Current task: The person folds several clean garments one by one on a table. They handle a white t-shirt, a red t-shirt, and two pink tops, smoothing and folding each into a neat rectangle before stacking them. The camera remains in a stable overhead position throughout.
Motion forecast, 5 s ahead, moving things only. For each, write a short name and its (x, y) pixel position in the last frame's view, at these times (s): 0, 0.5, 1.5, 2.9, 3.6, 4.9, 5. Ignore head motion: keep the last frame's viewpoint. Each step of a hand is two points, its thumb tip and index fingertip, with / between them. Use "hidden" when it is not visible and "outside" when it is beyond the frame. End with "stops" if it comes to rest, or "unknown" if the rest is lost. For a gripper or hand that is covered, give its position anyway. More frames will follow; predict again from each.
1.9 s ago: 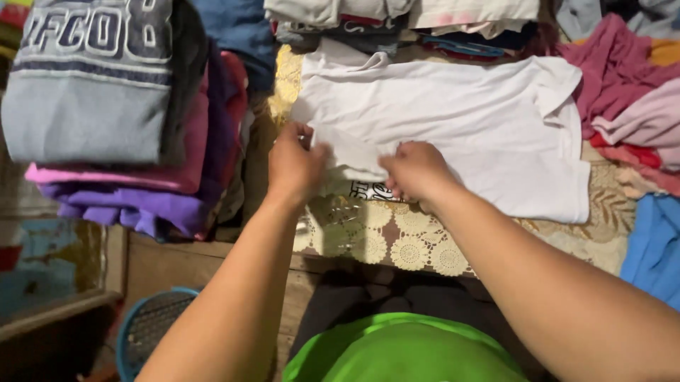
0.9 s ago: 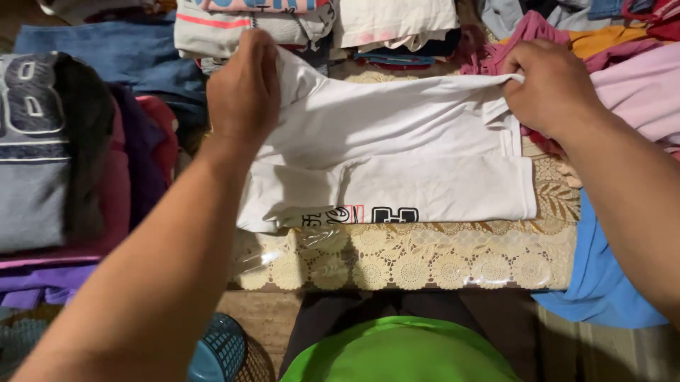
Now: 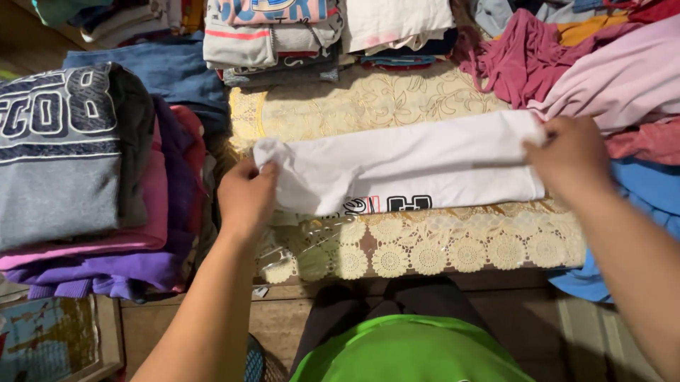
white t-shirt with black lettering: (402, 164) (421, 171) (405, 166) (411, 168) (374, 162) (354, 194) (353, 185)
left hand: (273, 167)/(268, 170) (274, 193)/(269, 181) (281, 175)/(266, 147) (460, 164)/(449, 137) (412, 179)/(400, 142) (322, 196)/(338, 191) (323, 195)/(338, 181)
right hand: (529, 138)/(549, 129) (354, 202)/(336, 180) (316, 172)/(316, 138) (536, 123)/(529, 112) (435, 162)/(453, 132) (364, 248)/(367, 177) (396, 217)/(410, 185)

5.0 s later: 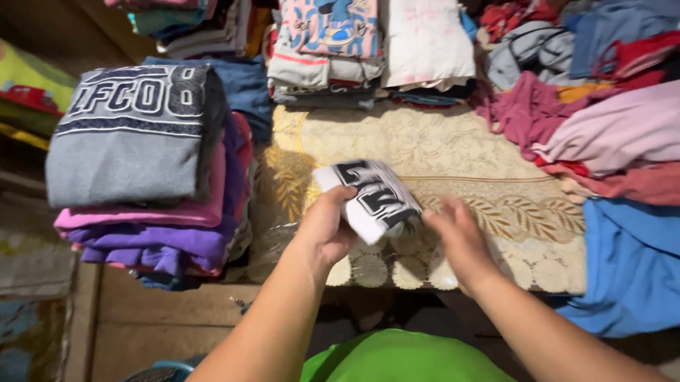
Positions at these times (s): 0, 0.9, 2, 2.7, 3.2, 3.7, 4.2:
white t-shirt with black lettering: (369, 198) outside (340, 20) (362, 19) stops
red printed t-shirt with pale pink inside: (616, 129) (616, 129) (616, 129) (624, 124) (407, 175) (410, 185) (422, 159)
dark pink top: (531, 111) (531, 111) (531, 111) (531, 111) (493, 137) (492, 133) (537, 136)
left hand: (356, 193)/(368, 184) outside (316, 5)/outside (589, 162)/(598, 114) (376, 139)/(397, 146) (388, 202)/(387, 161) (391, 121)/(400, 144)
right hand: (422, 214)/(429, 193) outside (430, 107)/(439, 82) (606, 153)/(589, 153) (674, 128)/(636, 138) (549, 219)/(596, 185) (535, 161)/(539, 155)

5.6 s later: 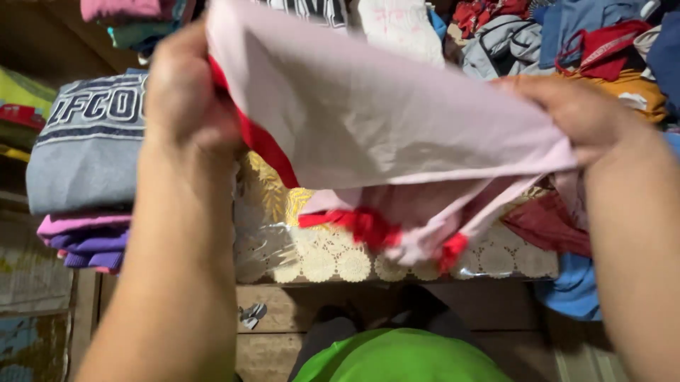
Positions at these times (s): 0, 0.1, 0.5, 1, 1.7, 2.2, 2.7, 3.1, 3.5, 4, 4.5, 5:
red printed t-shirt with pale pink inside: (388, 138) (378, 136) (373, 173) (376, 182) (362, 192) (360, 199) (348, 142) (345, 168) (364, 158) (378, 141) (329, 193) (320, 211)
dark pink top: hidden hidden (510, 116) (510, 116) (510, 116) (510, 116) (510, 116) (521, 103) (643, 36) (602, 56) stops
left hand: (228, 27)/(264, 23) (223, 21)/(256, 15) (329, 179)/(315, 157) (353, 160)/(351, 155) (329, 184)/(337, 189) (386, 184)/(388, 173) (336, 95)/(345, 89) (320, 107)/(329, 100) (351, 93)/(357, 88) (352, 91)/(360, 69) (319, 109)/(338, 93) (318, 132)/(342, 115)
right hand: (504, 95)/(478, 108) (491, 70)/(479, 76) (447, 178)/(454, 165) (383, 160)/(382, 164) (394, 186)/(387, 187) (404, 155)/(386, 145) (424, 239)/(408, 241) (513, 159)/(534, 107) (573, 100)/(610, 49) (398, 195)/(370, 186) (342, 221)/(340, 200) (350, 205)/(321, 203)

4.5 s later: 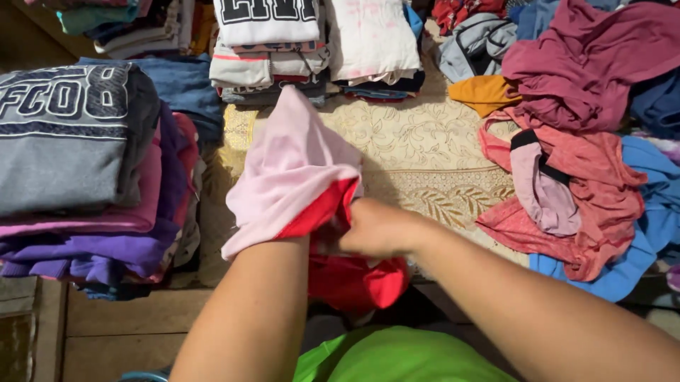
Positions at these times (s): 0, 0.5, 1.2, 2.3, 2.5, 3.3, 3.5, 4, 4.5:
red printed t-shirt with pale pink inside: (308, 196) (300, 218) (369, 157) (400, 160) (372, 158) (383, 195) (371, 197) (375, 161) (395, 192)
left hand: (302, 108)/(323, 92) (301, 132)/(326, 115) (192, 82)/(303, 72) (275, 83)/(391, 81) (265, 87)/(322, 79) (356, 239)/(326, 244) (312, 86)/(339, 98) outside (301, 61)/(402, 90)
right hand: (322, 225)/(321, 203) (330, 210)/(300, 206) (473, 104)/(431, 112) (369, 163)/(351, 160) (427, 140)/(363, 151) (396, 124)/(404, 86) (409, 173)/(418, 140) (496, 82)/(491, 68) (370, 146)/(351, 145)

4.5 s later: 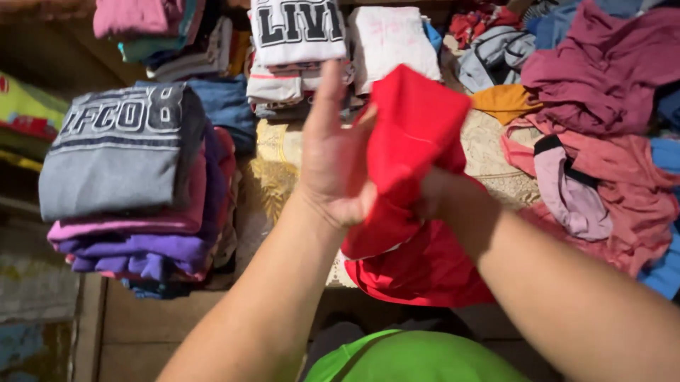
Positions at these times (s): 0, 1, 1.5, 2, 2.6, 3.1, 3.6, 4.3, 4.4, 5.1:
red printed t-shirt with pale pink inside: (409, 191) (383, 207) (397, 197) (387, 65) (400, 173) (401, 168) (413, 189) (353, 181) (364, 186) (339, 166)
left hand: (319, 72)/(411, 93) (386, 183)/(375, 156) (367, 182)/(360, 170) unknown
right hand: (383, 151)/(366, 151) (465, 224)/(474, 233) (500, 158)/(472, 157) (657, 42)/(622, 27) (529, 193)/(509, 190) (509, 178)/(497, 176) (514, 184)/(524, 189) (499, 215)/(497, 223) (489, 200)/(488, 206) (496, 131)/(490, 129)

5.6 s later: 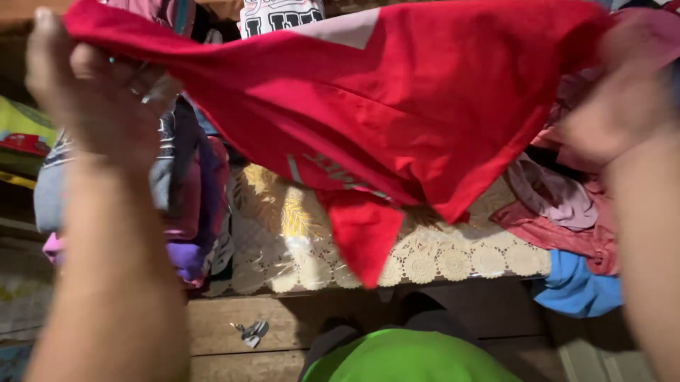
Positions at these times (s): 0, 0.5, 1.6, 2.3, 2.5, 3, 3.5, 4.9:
red printed t-shirt with pale pink inside: (361, 111) (376, 137) (343, 64) (375, 187) (373, 188) (397, 197) (365, 189) (377, 182)
left hand: (81, 37)/(129, 39) (220, 93)/(239, 92) (77, 87)/(100, 77) (294, 237)/(281, 208) (308, 269)/(302, 248) (290, 144)/(281, 151) (228, 159)/(232, 148) (303, 166)/(281, 138)
right hand: (589, 53)/(560, 41) (524, 117)/(490, 109) unknown

